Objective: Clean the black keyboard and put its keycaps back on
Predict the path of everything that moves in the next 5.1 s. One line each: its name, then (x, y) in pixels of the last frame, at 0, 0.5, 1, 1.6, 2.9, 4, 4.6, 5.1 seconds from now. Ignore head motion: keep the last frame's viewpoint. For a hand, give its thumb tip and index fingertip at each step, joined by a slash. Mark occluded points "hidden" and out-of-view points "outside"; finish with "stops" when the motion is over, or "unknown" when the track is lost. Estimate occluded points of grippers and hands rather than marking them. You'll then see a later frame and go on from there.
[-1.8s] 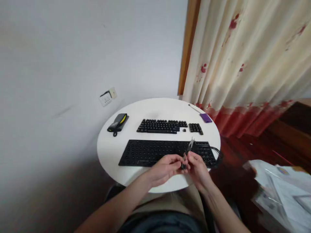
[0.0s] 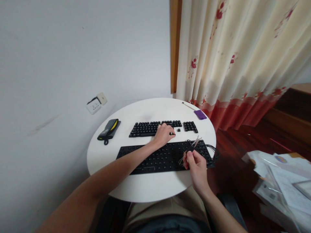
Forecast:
wire keycap puller: (190, 149) (190, 150) (190, 150) (191, 150) (198, 156) hidden (191, 155) (194, 152)
left hand: (175, 136)/(175, 136) (176, 135)/(175, 136) (176, 135)/(175, 136) (176, 134)/(174, 135) (174, 134)/(173, 132) (184, 173)/(181, 167) (186, 168)/(184, 166) (186, 165)/(188, 161)
right hand: (188, 151)/(186, 161) (188, 152)/(185, 161) (188, 152)/(188, 163) (188, 152)/(187, 162) (195, 160)/(192, 167) (182, 163)/(181, 167) (187, 157)/(188, 163) (191, 156)/(190, 159)

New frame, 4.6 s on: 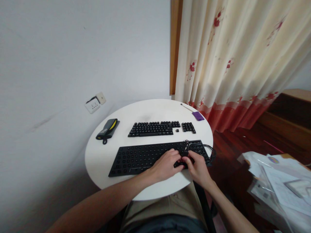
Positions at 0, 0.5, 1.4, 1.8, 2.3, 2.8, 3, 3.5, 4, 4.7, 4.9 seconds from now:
wire keycap puller: (190, 154) (192, 151) (199, 149) (199, 149) (195, 150) (193, 151) (193, 151) (187, 158) (191, 155) (195, 151) (196, 149)
black keycap: hidden (186, 159) (174, 132) (173, 131) (172, 131) (172, 131) (174, 132) stops
left hand: (184, 166)/(182, 165) (184, 164)/(187, 160) (178, 135)/(177, 133) (178, 134)/(176, 132) (177, 133)/(175, 132) (176, 134)/(175, 132) (176, 134)/(175, 130) (182, 165)/(184, 163) (187, 166)/(187, 165) (188, 163)/(190, 159) (190, 165)/(193, 162)
right hand: (185, 156)/(186, 162) (189, 154)/(188, 158) (196, 151)/(193, 157) (196, 150)/(193, 154) (194, 153)/(192, 153) (192, 154)/(190, 155) (191, 153)/(189, 153) (186, 160)/(184, 164) (189, 156)/(188, 162) (193, 154)/(193, 159) (194, 152)/(195, 159)

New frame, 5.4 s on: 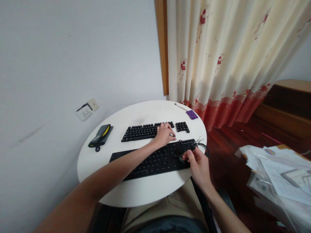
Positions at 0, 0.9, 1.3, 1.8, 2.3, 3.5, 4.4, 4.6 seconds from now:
wire keycap puller: (191, 149) (191, 149) (193, 147) (184, 156) (190, 151) (198, 148) (213, 143) (202, 147)
black keycap: hidden hidden hidden hidden (185, 159) (174, 133) stops
left hand: (177, 138)/(175, 136) (174, 135)/(173, 129) (175, 133)/(174, 128) (186, 170)/(185, 165) (187, 166)/(186, 163) (178, 135)/(177, 134) (189, 148)/(188, 145) (195, 169)/(194, 160)
right hand: (189, 150)/(186, 157) (188, 151)/(187, 158) (191, 150)/(191, 154) (184, 160)/(183, 163) (187, 153)/(189, 161) (196, 150)/(193, 156) (209, 146)/(208, 148) (201, 150)/(199, 152)

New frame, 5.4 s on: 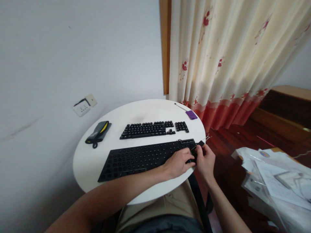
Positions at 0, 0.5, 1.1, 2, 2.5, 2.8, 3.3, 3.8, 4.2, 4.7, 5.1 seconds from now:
wire keycap puller: (200, 144) (201, 143) (201, 143) (217, 145) stops
wide black keycap: (192, 159) (181, 132) stops
black keycap: hidden hidden hidden hidden hidden hidden hidden hidden hidden (197, 157) (185, 130)
left hand: (197, 165)/(197, 161) (183, 135)/(184, 131) (182, 133)/(181, 131) (203, 169)/(199, 160) (202, 165)/(198, 162) (202, 165)/(197, 161) (201, 165)/(198, 161) (201, 166)/(198, 161) (201, 165)/(197, 162) (201, 160)/(200, 159) (188, 133)/(187, 131)
right hand: (199, 146)/(198, 152) (199, 146)/(199, 153) (198, 145)/(197, 151) (213, 146)/(211, 151) stops

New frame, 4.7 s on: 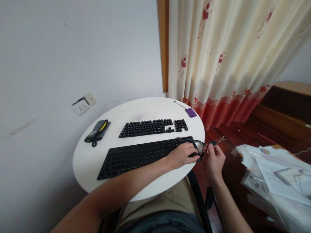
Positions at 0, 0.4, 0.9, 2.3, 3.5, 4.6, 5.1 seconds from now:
wire keycap puller: (213, 144) (213, 144) (212, 143) (198, 124) (189, 129) stops
gray cleaning cloth: (99, 132) (99, 132) (99, 132) (99, 132) (87, 136) (107, 203) (105, 203)
black and yellow cleaning brush: (100, 131) (100, 131) (100, 131) hidden (82, 131) (123, 187) hidden
black keycap: (195, 155) (184, 129) (183, 129) (183, 132) stops
left hand: (200, 158)/(199, 157) (186, 131)/(186, 129) (187, 131)/(184, 130) (118, 121)/(119, 118) (72, 140)/(81, 137) (102, 187)/(106, 175) (90, 194)/(103, 181)
right hand: (210, 144)/(207, 150) (210, 144)/(207, 150) (210, 144)/(207, 149) (195, 127)/(198, 129) (130, 154)/(132, 154) (116, 195)/(120, 176) (104, 211)/(105, 188)

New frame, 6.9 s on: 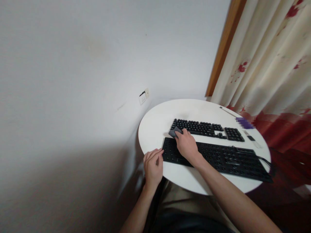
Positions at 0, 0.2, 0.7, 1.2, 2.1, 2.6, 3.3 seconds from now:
gray cleaning cloth: (175, 133) (168, 138) (171, 138) (168, 141) (168, 147) (165, 151) (168, 153)
right hand: (176, 138)/(175, 135) (170, 143)/(169, 142) (173, 142)/(170, 140) (171, 148)/(168, 145) (173, 149)/(170, 148) (170, 154)/(165, 152) (172, 155)/(168, 153)

